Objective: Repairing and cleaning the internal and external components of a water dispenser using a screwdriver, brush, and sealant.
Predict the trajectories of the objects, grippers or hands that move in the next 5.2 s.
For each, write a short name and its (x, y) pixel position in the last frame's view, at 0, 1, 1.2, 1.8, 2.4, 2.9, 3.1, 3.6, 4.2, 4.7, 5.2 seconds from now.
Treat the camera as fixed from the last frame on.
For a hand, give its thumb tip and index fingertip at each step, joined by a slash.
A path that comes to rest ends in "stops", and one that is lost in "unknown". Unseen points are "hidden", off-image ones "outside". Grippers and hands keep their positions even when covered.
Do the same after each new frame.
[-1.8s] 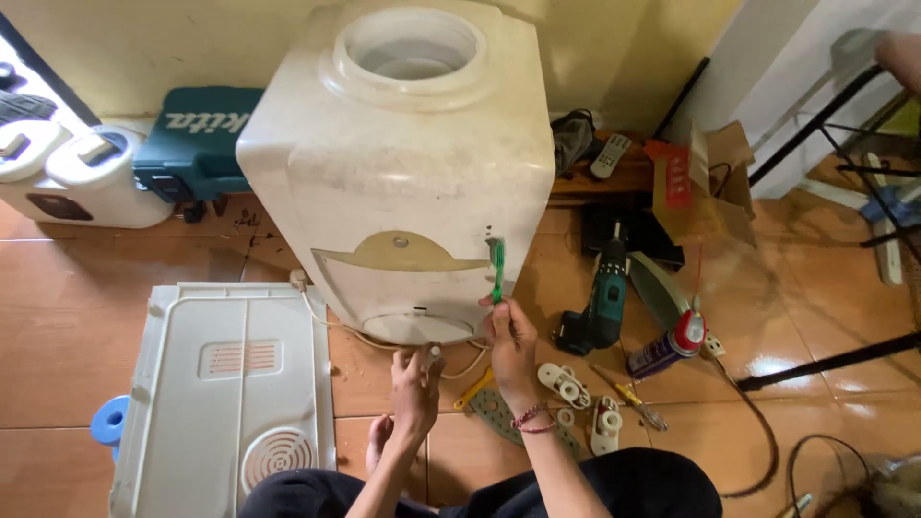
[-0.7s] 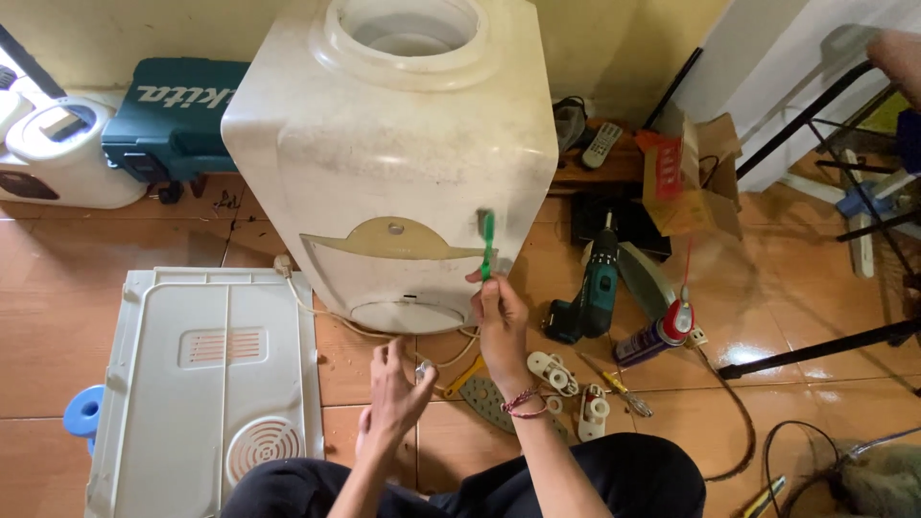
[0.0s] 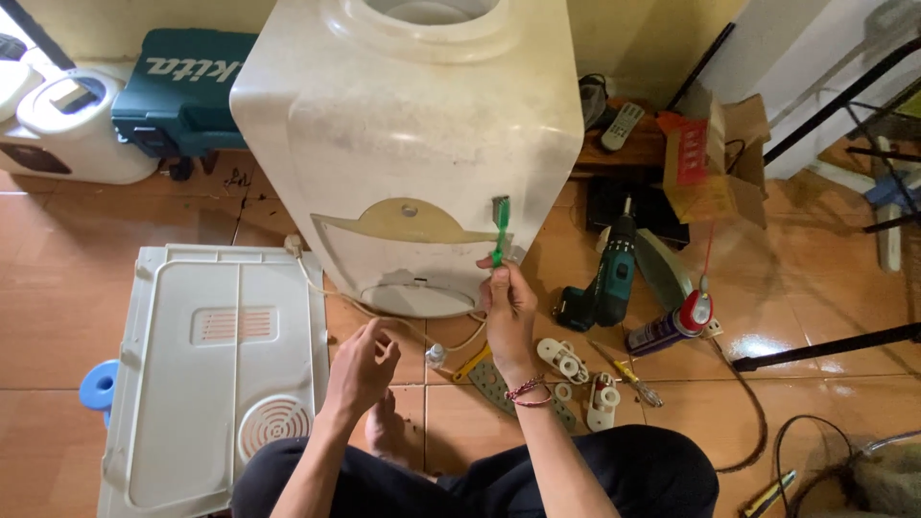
green toothbrush: (501, 242) (442, 239) (453, 254) (418, 243) (419, 258) (407, 251) (412, 248) (419, 265) (439, 251) (446, 263) (435, 249)
left hand: (394, 350)/(394, 327) (403, 356)/(405, 335) (404, 357)/(406, 337) (406, 357)/(409, 337) (406, 358)/(407, 339) (403, 370)/(405, 344) (408, 372)/(402, 350) (402, 372)/(408, 343) (405, 366)/(409, 346) stops
right hand: (505, 269)/(476, 270) (459, 262)/(437, 267) (475, 275)/(452, 281) (434, 266)/(422, 257) (416, 292)/(402, 290) (396, 279)/(380, 289) (396, 278)/(380, 287) (407, 298)/(392, 308) (448, 279)/(424, 293) (471, 282)/(452, 295) (457, 267)/(446, 268)

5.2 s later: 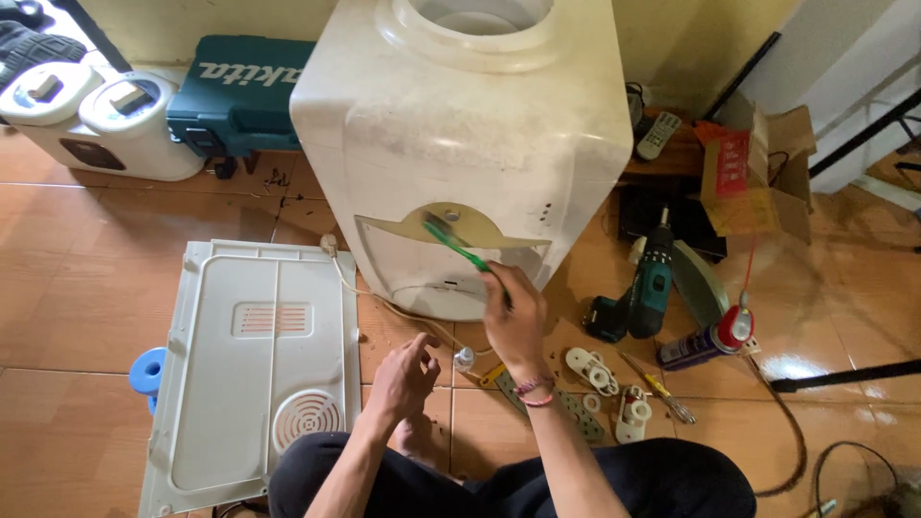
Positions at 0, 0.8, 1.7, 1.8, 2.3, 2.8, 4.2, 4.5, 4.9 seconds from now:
green toothbrush: (468, 253) (526, 274) (546, 272) (568, 269) (489, 285) (381, 279) (391, 275) (418, 251) (449, 257)
right hand: (489, 272)/(478, 272) (529, 296)/(508, 313) (552, 276)/(567, 285) (573, 278)/(581, 278) (518, 297)/(502, 285) (408, 292)/(397, 278) (412, 300)/(401, 272) (440, 286)/(431, 271) (466, 299)/(449, 298)

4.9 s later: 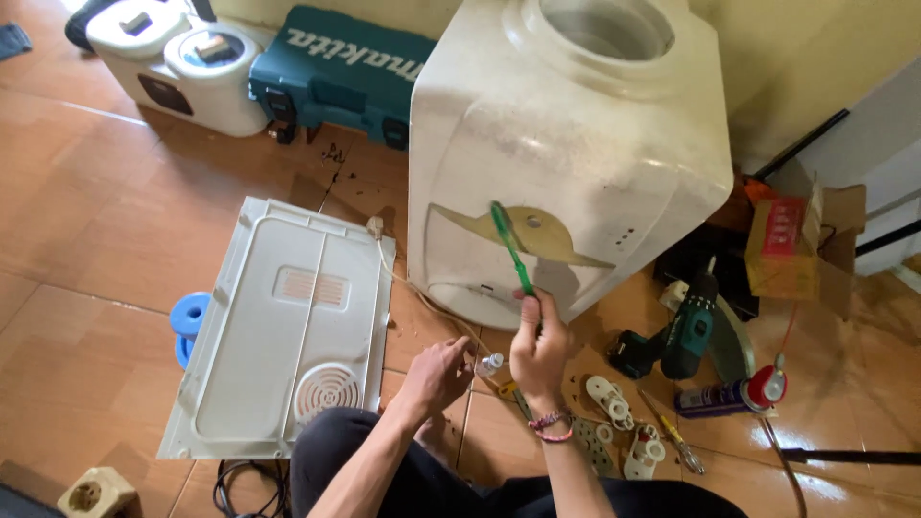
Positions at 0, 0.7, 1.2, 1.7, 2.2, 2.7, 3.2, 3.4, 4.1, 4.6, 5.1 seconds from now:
green toothbrush: (515, 258) (558, 280) (570, 294) (547, 306) (542, 314) (535, 339) (536, 340) (536, 342) (534, 341) (547, 330) (544, 330)
small clear spray bottle: (489, 364) (489, 364) (489, 364) (489, 364) (489, 364) (487, 350) (472, 353) (463, 358) (486, 363) (505, 348) (506, 351)
left hand: (466, 367)/(471, 356) (465, 361)/(471, 348) (466, 361)/(470, 350) (467, 363)/(471, 352) (468, 363)/(472, 349) (495, 354)/(492, 337) (478, 312)/(498, 310) (471, 314)/(496, 314) (502, 321)/(503, 329) (515, 309)/(513, 349) (523, 306)/(521, 345)
right hand: (525, 301)/(507, 297) (563, 316)/(540, 324) (583, 321)/(557, 329) (576, 326)/(561, 339) (568, 341)/(547, 354) (555, 366)/(537, 375) (554, 370)/(532, 382) (553, 370)/(531, 381) (551, 371)/(530, 383) (561, 364)/(538, 372) (557, 364)/(536, 371)

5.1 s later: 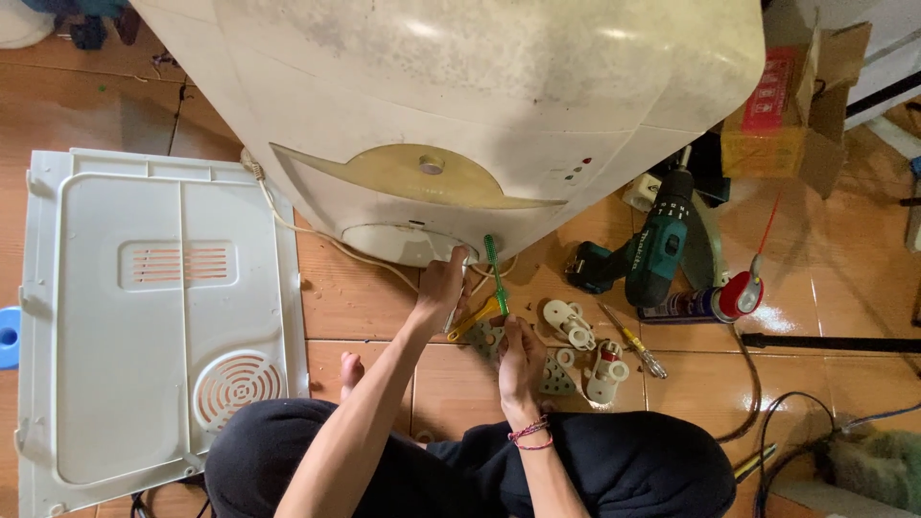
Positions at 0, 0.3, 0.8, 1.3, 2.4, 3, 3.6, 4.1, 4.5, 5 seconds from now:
green toothbrush: (497, 278) (497, 278) (476, 280) (465, 290) (466, 286) (488, 283) (480, 292) (469, 306) (474, 278) (428, 259)
small clear spray bottle: (456, 298) (454, 298) (387, 287) (369, 284) (404, 288) (448, 300) (405, 288) (388, 297) stops
left hand: (468, 250)/(471, 297) (460, 248)/(467, 292) (360, 235)/(389, 270) (328, 240)/(370, 269) (395, 246)/(415, 287) (451, 269)/(452, 307) (422, 280)/(415, 270) (406, 297)/(395, 267) (361, 323)/(350, 298) (379, 321)/(369, 308)
right hand: (514, 318)/(491, 329) (515, 318)/(490, 331) (499, 318)/(476, 333) (491, 319)/(479, 353) (488, 319)/(472, 340) (507, 323)/(483, 334) (502, 326)/(479, 340) (491, 338)/(476, 343) (503, 307)/(493, 307) (458, 286)/(452, 285)

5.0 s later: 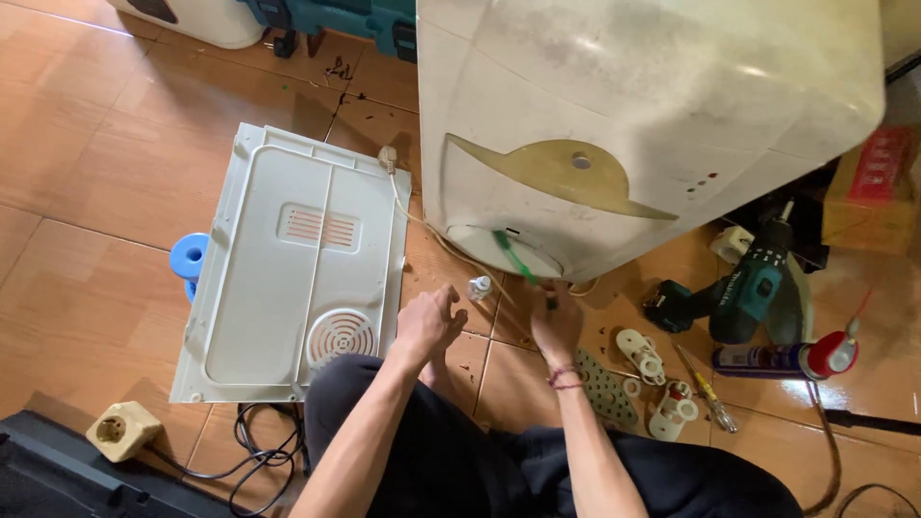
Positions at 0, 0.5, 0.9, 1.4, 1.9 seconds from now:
green toothbrush: (518, 263) (494, 253) (475, 256) (478, 251) (475, 259)
right hand: (542, 290)/(535, 290) (514, 277)/(509, 276) (500, 277)/(495, 276) (507, 269)/(499, 274) (498, 274)/(495, 279)

